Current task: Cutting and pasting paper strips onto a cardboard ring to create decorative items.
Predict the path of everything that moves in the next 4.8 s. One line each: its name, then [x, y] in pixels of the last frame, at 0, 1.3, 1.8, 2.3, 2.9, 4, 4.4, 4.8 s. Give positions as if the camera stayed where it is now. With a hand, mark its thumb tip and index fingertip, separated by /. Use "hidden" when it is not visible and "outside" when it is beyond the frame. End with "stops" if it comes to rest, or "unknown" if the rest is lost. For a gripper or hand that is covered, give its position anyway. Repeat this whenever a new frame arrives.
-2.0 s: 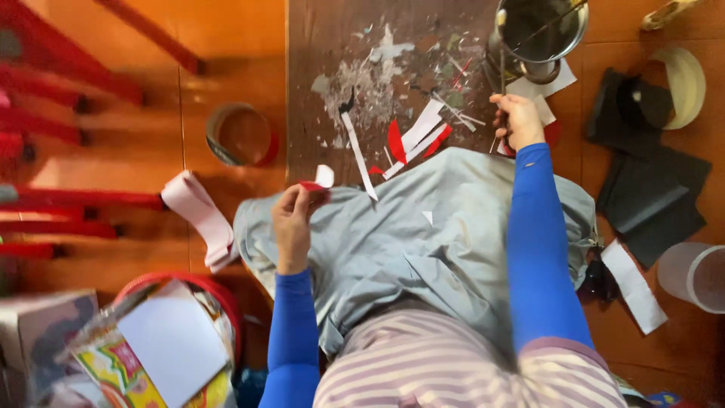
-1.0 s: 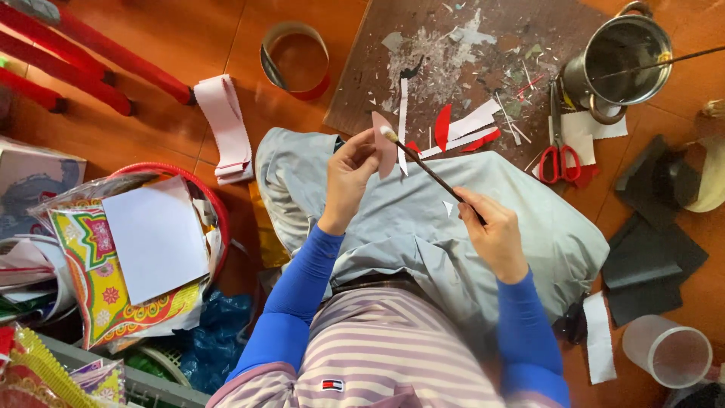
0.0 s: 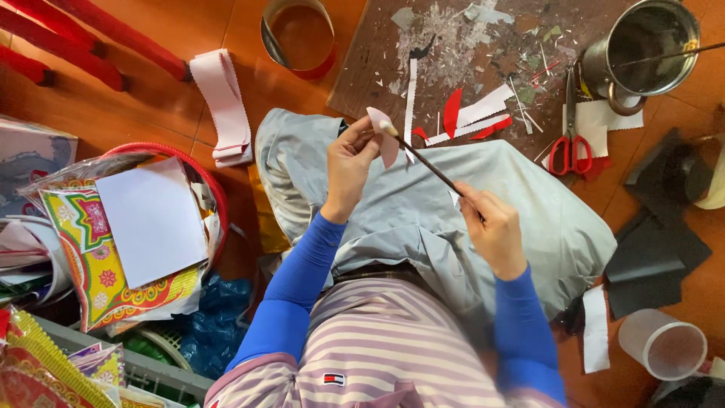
small curved red paper piece with white back: [384, 135] [370, 118] [366, 117] [369, 124] [381, 130] [439, 169] [425, 200] [494, 167]
wooden glue stick: [429, 168] [421, 174] [422, 179] [427, 171] [430, 162] [641, 91] stops
left hand: [378, 137]/[378, 115] [357, 119]/[364, 109] [357, 118]/[359, 106] [362, 124]/[365, 113] [381, 143]/[377, 116] [432, 182]/[447, 136] [408, 206]/[443, 160] [369, 85]/[359, 72]
right hand: [463, 198]/[459, 183] [447, 205]/[443, 189] [448, 212]/[444, 196] [452, 205]/[449, 189] [456, 197]/[452, 180] [454, 163]/[439, 154] [435, 191]/[431, 192] [487, 173]/[486, 167]

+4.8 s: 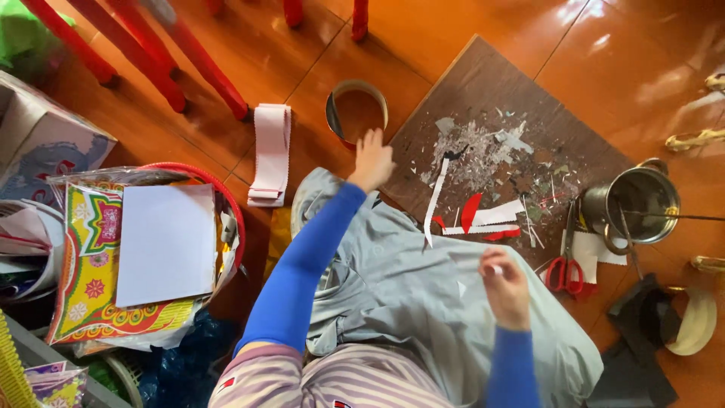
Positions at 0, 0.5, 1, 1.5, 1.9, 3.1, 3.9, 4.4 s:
small curved red paper piece with white back: [495, 270] [482, 276] [448, 230] [422, 222] stops
cardboard ring with red paper: [357, 113] [424, 133] [449, 216] [447, 229] [449, 230] stops
left hand: [394, 167]/[388, 154] [419, 187]/[418, 189] [401, 203]/[406, 198] [415, 214]/[409, 214] [420, 218]/[410, 218] [421, 223]/[412, 218] [420, 226]/[410, 221] [418, 228]/[410, 223]
right hand: [488, 273]/[488, 268] [490, 278]/[492, 272] [455, 232]/[455, 225] [430, 220]/[445, 203] [431, 221]/[448, 207] [429, 219]/[432, 220] [430, 212]/[432, 212] [436, 209]/[435, 213]

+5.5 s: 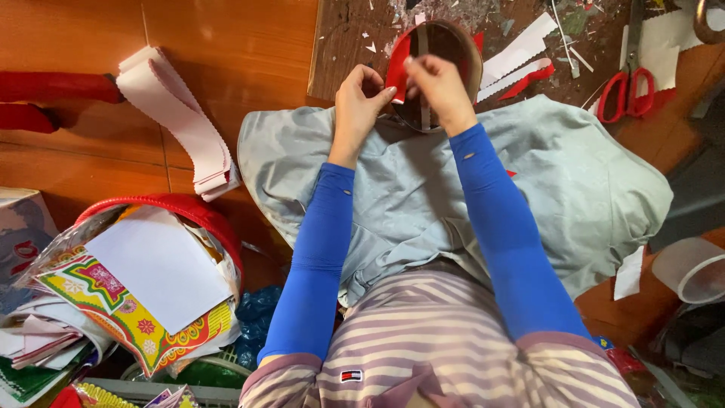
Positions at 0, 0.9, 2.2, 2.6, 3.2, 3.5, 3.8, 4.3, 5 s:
left hand: [392, 87]/[377, 85] [392, 89]/[378, 84] [394, 92]/[380, 84] [390, 77]/[381, 79] [388, 76]/[382, 79] [389, 75]/[383, 79] [389, 74]/[382, 80] [388, 72]/[382, 81] [392, 86]/[378, 83]
right hand: [414, 57]/[410, 68] [397, 113]/[398, 88] [397, 101]/[401, 98] [401, 51]/[401, 56] [402, 43]/[403, 48] [415, 26]/[409, 40] [407, 35]/[406, 43] [399, 66]/[400, 71] [396, 104]/[400, 68]

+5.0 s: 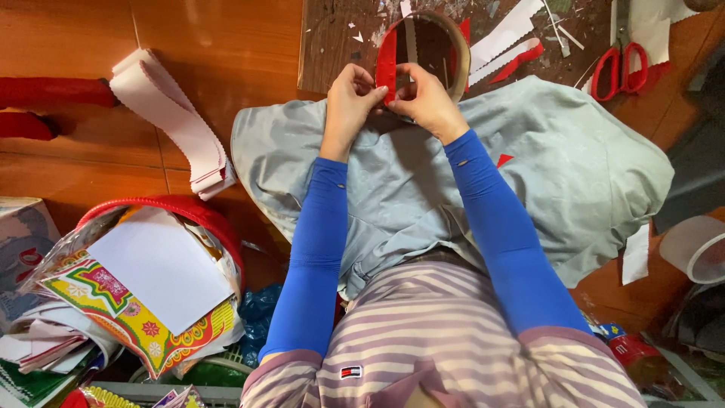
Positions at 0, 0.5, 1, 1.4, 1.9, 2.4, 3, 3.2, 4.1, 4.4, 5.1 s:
small curved red paper piece with white back: [386, 65] [386, 62] [384, 61] [381, 56] outside outside [399, 6] [408, 7] [412, 13] outside outside
cardboard ring with red paper: [423, 63] [422, 61] [421, 62] [418, 57] [416, 7] [390, 46] [387, 62] [392, 63] [403, 68] [382, 37] outside
left hand: [384, 87]/[370, 85] [384, 86]/[370, 82] [383, 84]/[368, 79] [358, 66]/[353, 66] [358, 61]/[371, 50] [317, 49]/[328, 31] [315, 46]/[329, 26] [320, 44]/[335, 23] [328, 52]/[346, 30] [306, 42]/[320, 26] [267, 64]/[282, 47]
right hand: [389, 104]/[392, 70] [398, 99]/[398, 67] [393, 100]/[401, 71] [463, 50]/[473, 43] [436, 47]/[442, 36] [434, 62]/[462, 14] [457, 57]/[491, 29] [408, 71]/[399, 67] [370, 25]/[368, 20] [394, 58]/[398, 41] outside

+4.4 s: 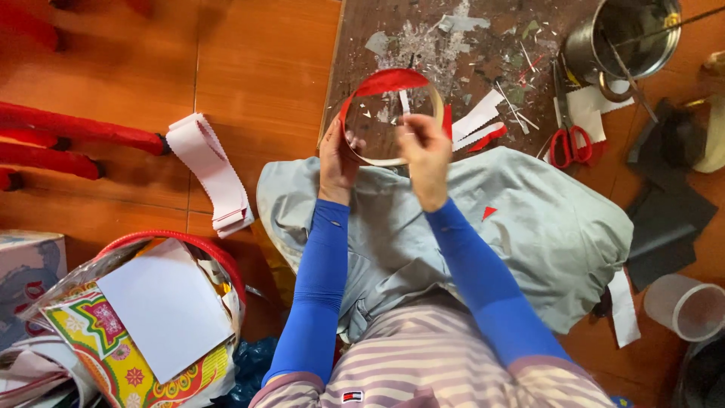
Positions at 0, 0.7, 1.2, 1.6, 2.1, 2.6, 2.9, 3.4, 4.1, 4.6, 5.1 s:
small curved red paper piece with white back: [392, 80] [278, 28] [238, 26] hidden hidden hidden hidden hidden hidden hidden hidden
cardboard ring with red paper: [392, 118] [276, 65] [237, 84] stops
cardboard ring with black and gold paper: [697, 136] [697, 136] [697, 136] [697, 136] [697, 153] [568, 119] [423, 152] [411, 156] [493, 75] [507, 80] [507, 80]
red and white zigzag-edged paper strip: hidden hidden hidden hidden hidden hidden hidden hidden hidden [201, 167] [341, 193]
red and white zigzag-edged paper strip: hidden hidden hidden hidden hidden hidden hidden hidden hidden [200, 171] [343, 207]
left hand: [336, 121]/[347, 111] [301, 140]/[313, 130] [336, 133]/[338, 128] [336, 148]/[339, 145] [264, 180]/[269, 192] [403, 179]/[412, 166] [383, 163]/[400, 164] [372, 173]/[380, 183] [242, 195]/[195, 192] [220, 195]/[206, 194] [342, 244]/[333, 223]
right hand: [402, 127]/[404, 117] [314, 79]/[316, 81] [433, 146]/[431, 146] [609, 170]/[598, 178] [657, 177]/[684, 157] [546, 184]/[556, 192] [432, 219]/[426, 208] [403, 222]/[384, 214] [470, 130]/[468, 103] [424, 166]/[418, 151] [353, 229]/[337, 210]

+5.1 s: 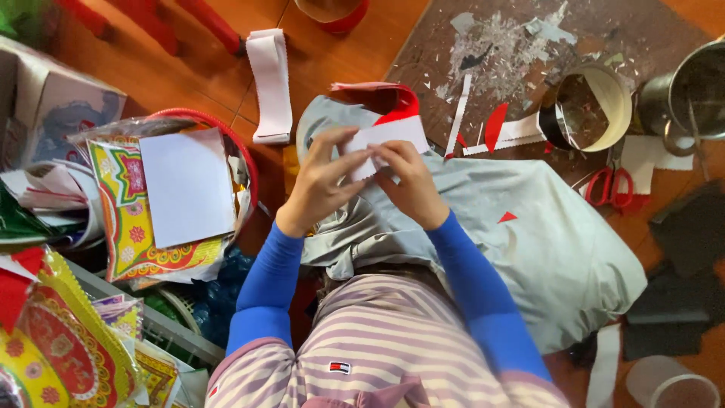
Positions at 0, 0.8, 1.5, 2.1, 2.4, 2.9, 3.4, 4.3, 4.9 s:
red and white zigzag-edged paper strip: [383, 130] [404, 157] [522, 141] [456, 146] [470, 141] [515, 119] [489, 160] [479, 138] [464, 135]
red and white zigzag-edged paper strip: [383, 130] [397, 152] [503, 131] [445, 136] [387, 106] [243, 74] [240, 96] stops
left hand: [364, 180]/[365, 152] [401, 235]/[388, 175] [480, 162]/[502, 106] [443, 138]/[446, 102] [355, 97]/[352, 77] [173, 83]/[170, 68] [474, 209]/[511, 109] [478, 99]/[465, 68] [482, 157]/[481, 130]
right hand: [379, 176]/[372, 147] [408, 197]/[408, 184] [590, 116]/[599, 114] [476, 146]/[475, 150] [517, 141]/[510, 145] [568, 150]/[551, 154] [518, 156]/[503, 169] [480, 195]/[495, 159] [483, 172]/[487, 150]

